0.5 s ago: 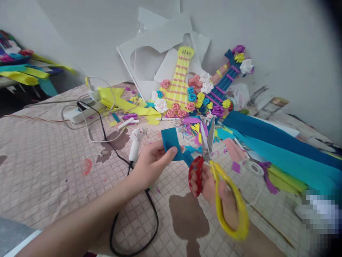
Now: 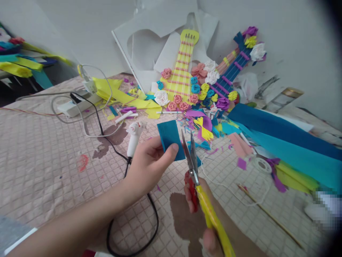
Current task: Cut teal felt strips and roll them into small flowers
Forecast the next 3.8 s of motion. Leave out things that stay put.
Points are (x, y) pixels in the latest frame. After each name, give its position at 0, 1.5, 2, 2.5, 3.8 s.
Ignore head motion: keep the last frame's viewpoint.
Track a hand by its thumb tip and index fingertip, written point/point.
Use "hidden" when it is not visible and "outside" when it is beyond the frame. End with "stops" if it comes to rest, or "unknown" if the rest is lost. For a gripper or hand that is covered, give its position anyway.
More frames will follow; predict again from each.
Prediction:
scissors with red and yellow handles: (197, 184) (192, 190) hidden hidden (193, 193)
left hand: (180, 146)/(181, 156) (179, 147)/(177, 159) stops
right hand: (185, 240)/(178, 183) (180, 213)/(176, 189) unknown

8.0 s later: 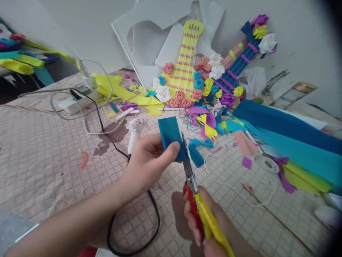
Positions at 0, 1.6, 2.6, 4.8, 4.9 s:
scissors with red and yellow handles: hidden (197, 194) hidden (255, 180) (255, 180)
teal felt rectangle: (172, 138) (175, 143) (171, 137) (182, 147) (183, 146)
left hand: (183, 144)/(182, 157) (189, 150)/(176, 167) (185, 144)/(186, 140) (192, 155)/(192, 160) (191, 155)/(190, 160)

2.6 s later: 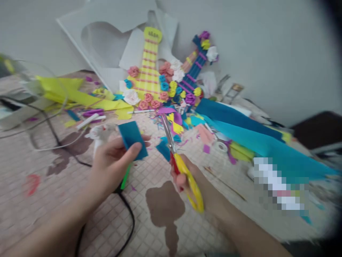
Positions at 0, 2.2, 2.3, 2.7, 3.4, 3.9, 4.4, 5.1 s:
teal felt rectangle: (133, 140) (146, 147) (147, 146) (148, 147) (147, 147) (156, 155) (161, 177) (167, 179)
thin white paper ribbon: hidden hidden hidden hidden (226, 78) (189, 117) hidden hidden
left hand: (146, 144)/(148, 140) (154, 153)/(157, 157) (154, 153)/(156, 158) (153, 154)/(155, 158) (154, 155)/(155, 161) (159, 159)/(160, 170) (163, 171)/(157, 188) (167, 172)/(164, 181)

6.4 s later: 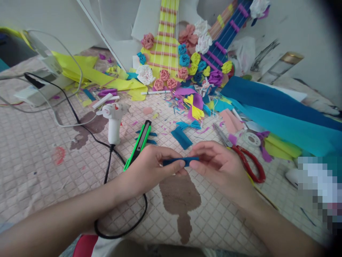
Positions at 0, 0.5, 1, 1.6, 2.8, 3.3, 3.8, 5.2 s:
teal felt rectangle: (181, 161) (181, 162) (182, 158) (184, 161) (185, 165) (185, 163) (181, 155) (185, 153)
left hand: (186, 164)/(187, 173) (187, 164)/(189, 176) (185, 160)/(186, 170) (187, 162)/(187, 175) (187, 167)/(189, 176) (186, 165)/(187, 175) (183, 156)/(184, 169) (186, 157)/(186, 169)
right hand: (189, 162)/(192, 152) (194, 156)/(194, 152) (210, 138)/(209, 134) (198, 89)/(198, 104) unknown

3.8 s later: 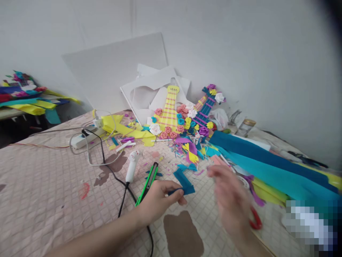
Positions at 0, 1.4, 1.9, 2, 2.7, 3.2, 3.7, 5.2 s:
teal felt rectangle: (183, 191) (186, 189) (185, 188) (186, 189) (184, 186) (183, 190) (189, 184) (195, 197)
left hand: (184, 191)/(186, 204) (186, 192)/(187, 204) (183, 192)/(185, 204) (184, 192)/(185, 204) (183, 191)/(184, 203) (186, 196)/(185, 204) (183, 188)/(179, 198) (192, 221)/(192, 216)

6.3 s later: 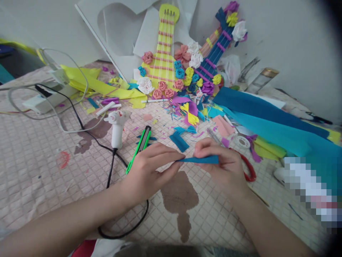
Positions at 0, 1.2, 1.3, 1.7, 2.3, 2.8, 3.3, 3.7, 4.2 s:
teal felt rectangle: (199, 160) (195, 156) (193, 155) (190, 157) (190, 158) (190, 163) (186, 167) (175, 157) (182, 160)
left hand: (180, 163)/(187, 160) (184, 163)/(183, 163) (185, 162)/(183, 162) (185, 164)/(184, 170) (188, 169)/(186, 177) (192, 177)/(189, 181) (190, 174)/(195, 175) (180, 149)/(184, 154) (184, 158)/(186, 165)
right hand: (196, 162)/(198, 157) (199, 158)/(197, 153) (196, 154)/(196, 156) (193, 153)/(196, 162) (194, 150)/(196, 161) (192, 148)/(195, 159) (180, 162)/(180, 169) (185, 157)/(182, 153) (186, 168)/(179, 167)

